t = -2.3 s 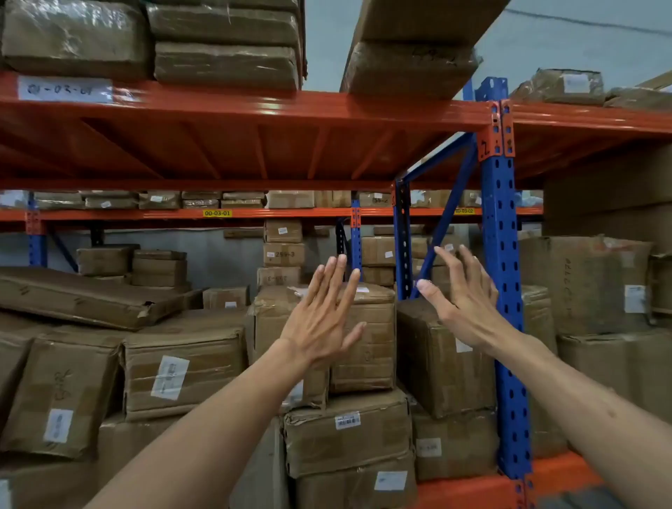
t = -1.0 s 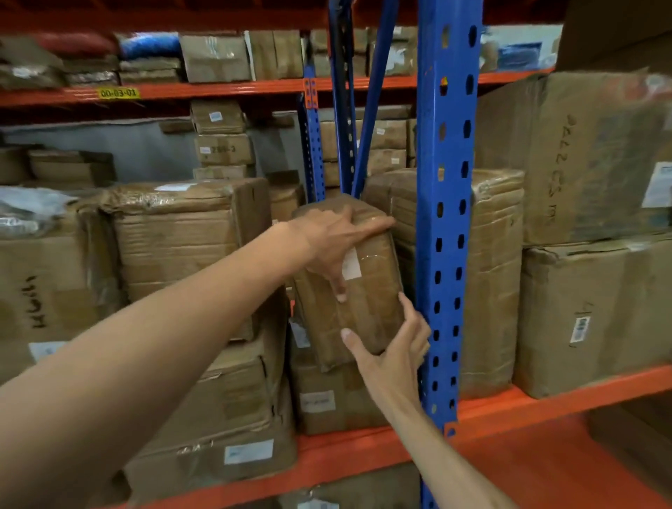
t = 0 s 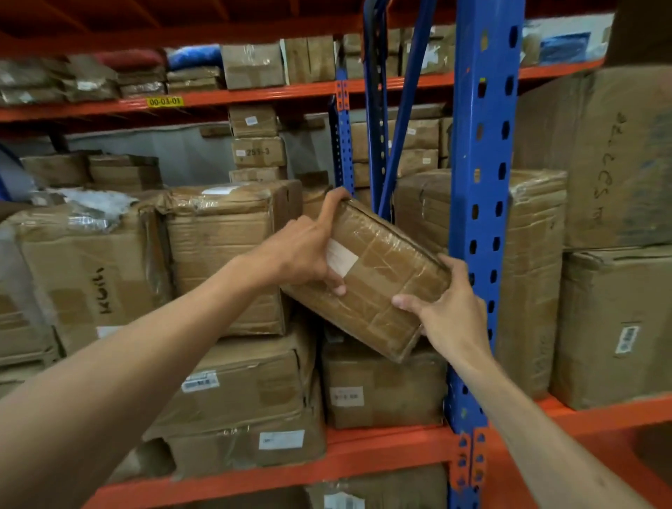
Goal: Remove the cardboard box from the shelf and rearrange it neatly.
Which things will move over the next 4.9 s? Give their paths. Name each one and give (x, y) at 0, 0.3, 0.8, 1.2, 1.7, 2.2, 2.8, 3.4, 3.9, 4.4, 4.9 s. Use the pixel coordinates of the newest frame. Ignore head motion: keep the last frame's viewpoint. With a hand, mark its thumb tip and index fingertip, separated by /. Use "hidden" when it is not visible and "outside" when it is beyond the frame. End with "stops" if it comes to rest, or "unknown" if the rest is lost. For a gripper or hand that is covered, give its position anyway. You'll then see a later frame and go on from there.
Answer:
taped cardboard box with small white label: (368, 278) (375, 295) (381, 305) (378, 302) (377, 320) stops
creased cardboard box: (226, 247) (226, 247) (226, 247) (226, 247) (226, 247) (238, 264) (309, 225) (378, 219) (377, 220) (378, 222) (337, 227)
left hand: (347, 298)/(350, 195) (351, 322)/(321, 234) (366, 337)/(344, 255) (362, 336)/(341, 259) (242, 308)/(211, 283) (266, 324)/(182, 296) (304, 242)/(248, 182) (373, 237)/(332, 169) (371, 237)/(330, 171) (350, 238)/(304, 159) (78, 258)/outside
right hand: (391, 295)/(437, 254) (395, 307)/(426, 251) (379, 313)/(373, 248) (379, 315)/(369, 253) (262, 231)/(252, 160) (210, 249)/(171, 189) (328, 217)/(339, 163) (411, 205)/(437, 163) (387, 219)/(386, 161) (375, 218)/(379, 159) (131, 234)/(112, 132)

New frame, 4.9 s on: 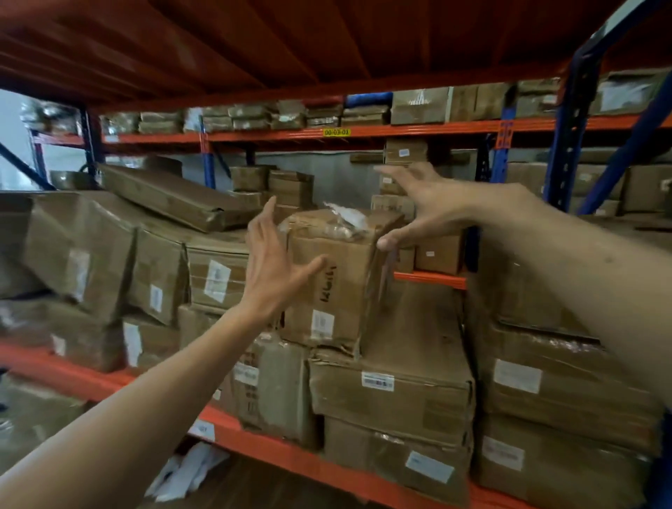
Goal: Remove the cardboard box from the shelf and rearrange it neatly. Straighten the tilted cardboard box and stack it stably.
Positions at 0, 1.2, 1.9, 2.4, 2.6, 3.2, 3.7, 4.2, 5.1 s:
cardboard box marked 'lebih': (334, 283) (396, 294) (381, 293) (406, 310) (407, 310) stops
left hand: (329, 257)/(272, 199) (375, 322)/(365, 247) (339, 288)/(335, 262) (382, 325)/(376, 254) (378, 324)/(374, 268) (376, 324)/(371, 271) (367, 332)/(364, 265) (216, 319)/(191, 261) (212, 317)/(208, 237)
right hand: (379, 248)/(374, 168) (417, 306)/(442, 238) (404, 301)/(431, 259) (435, 318)/(461, 266) (439, 334)/(444, 264) (428, 324)/(434, 271) (418, 323)/(431, 273) (275, 304)/(292, 240) (229, 316)/(231, 238)

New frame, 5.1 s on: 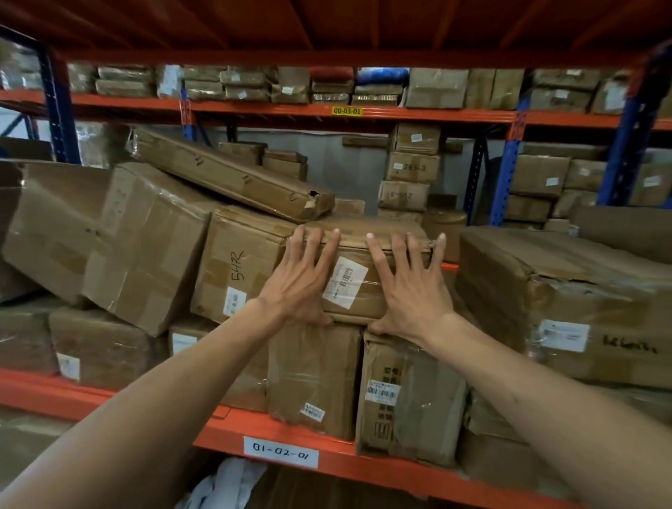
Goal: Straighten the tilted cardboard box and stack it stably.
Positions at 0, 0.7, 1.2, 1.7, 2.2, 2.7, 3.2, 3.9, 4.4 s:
cardboard box with large slanted barcode label: (362, 273) (395, 287) (437, 244) (475, 272) (472, 271) (465, 271) (467, 273) (457, 262) (457, 262)
left hand: (333, 327)/(331, 229) (358, 346)/(371, 239) (374, 265)/(485, 198) (429, 257)/(493, 150) (450, 282)/(457, 191) (448, 288)/(452, 199) (424, 308)/(450, 202) (247, 222)/(255, 152) (235, 223)/(259, 165)
right hand: (363, 327)/(377, 230) (408, 354)/(417, 245) (403, 313)/(505, 234) (411, 303)/(546, 293) (485, 295)/(503, 188) (482, 293)/(499, 200) (480, 289)/(501, 198) (322, 244)/(328, 176) (306, 210)/(304, 195)

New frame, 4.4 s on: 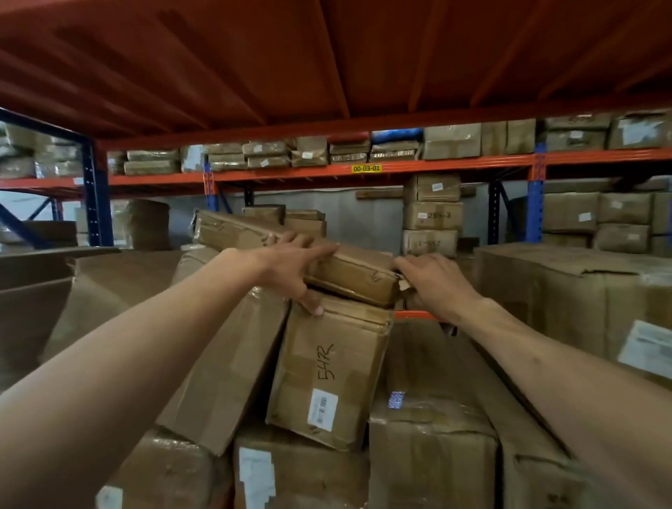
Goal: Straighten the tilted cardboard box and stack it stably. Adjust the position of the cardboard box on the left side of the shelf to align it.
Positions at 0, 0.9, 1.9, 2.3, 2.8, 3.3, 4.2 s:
long flat cardboard box: (299, 257) (326, 268) (366, 207) (618, 143) outside outside outside
left hand: (320, 309)/(337, 238) (389, 310)/(333, 252) (361, 213)/(353, 176) (609, 138)/(596, 102) outside outside outside
right hand: (396, 284)/(390, 267) (421, 316)/(438, 268) (426, 237)/(428, 205) outside outside outside outside

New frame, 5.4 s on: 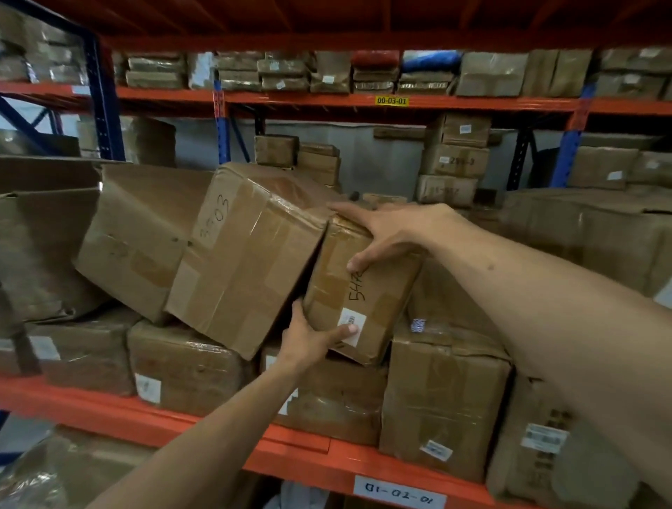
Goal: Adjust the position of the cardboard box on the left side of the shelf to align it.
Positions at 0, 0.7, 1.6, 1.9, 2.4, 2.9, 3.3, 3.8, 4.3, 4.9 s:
cardboard box marked '5472': (359, 289) (402, 274) (495, 294) (498, 296) (497, 300) (308, 276) stops
cardboard box marked '3503': (250, 260) (250, 260) (250, 260) (250, 260) (250, 260) (250, 260) (246, 260) (251, 262) (300, 274) (290, 276)
left hand: (362, 326)/(314, 298) (380, 297)/(338, 249) (463, 308)/(440, 238) (467, 319)/(439, 241) (459, 319)/(429, 244) (328, 310)/(285, 243) (209, 295)/(141, 262) (204, 283)/(192, 294) (243, 275)/(221, 251) (249, 261)/(236, 227)
right hand: (349, 268)/(334, 205) (400, 247)/(410, 199) (522, 270)/(557, 265) (508, 323)/(489, 237) (496, 321)/(485, 239) (459, 312)/(458, 220) (257, 233)/(282, 168) (203, 209)/(222, 162) (303, 227)/(341, 200) (319, 257)/(359, 243)

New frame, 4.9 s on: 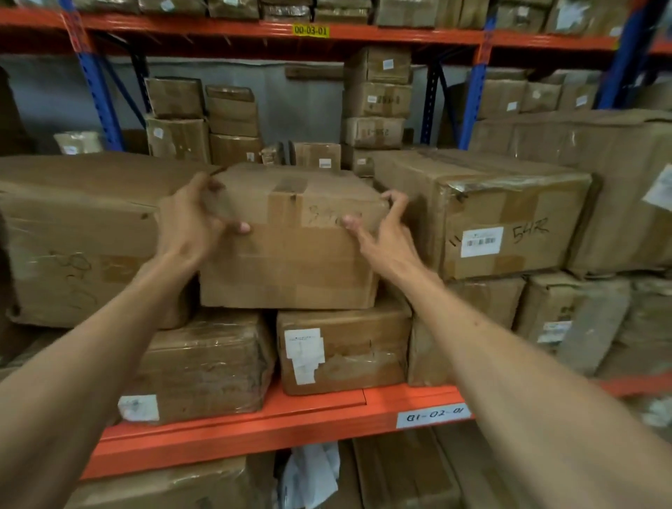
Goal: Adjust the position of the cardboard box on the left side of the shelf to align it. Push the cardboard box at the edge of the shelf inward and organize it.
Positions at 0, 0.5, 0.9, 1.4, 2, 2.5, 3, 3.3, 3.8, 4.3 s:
cardboard box marked '3503': (292, 241) (315, 257) (325, 257) (321, 256) (321, 254) (322, 239) stops
cardboard box marked '1028': (89, 241) (89, 241) (89, 241) (89, 241) (89, 241) (89, 241) (100, 255) (119, 251) (114, 237) (136, 260)
left hand: (251, 231)/(220, 192) (268, 243)/(235, 218) (286, 260)/(265, 200) (271, 252)/(269, 205) (252, 268)/(229, 193) (108, 318)/(22, 245) (67, 316)/outside (53, 296)/(23, 280) (52, 258)/(31, 222) (60, 245)/(62, 173)
right hand: (341, 212)/(376, 190) (381, 217)/(404, 199) (361, 253)/(362, 186) (362, 254)/(374, 198) (347, 251)/(351, 189) (213, 269)/(212, 185) outside/(30, 144) outside/(63, 170) (38, 135)/(94, 155) (164, 177)/(199, 197)

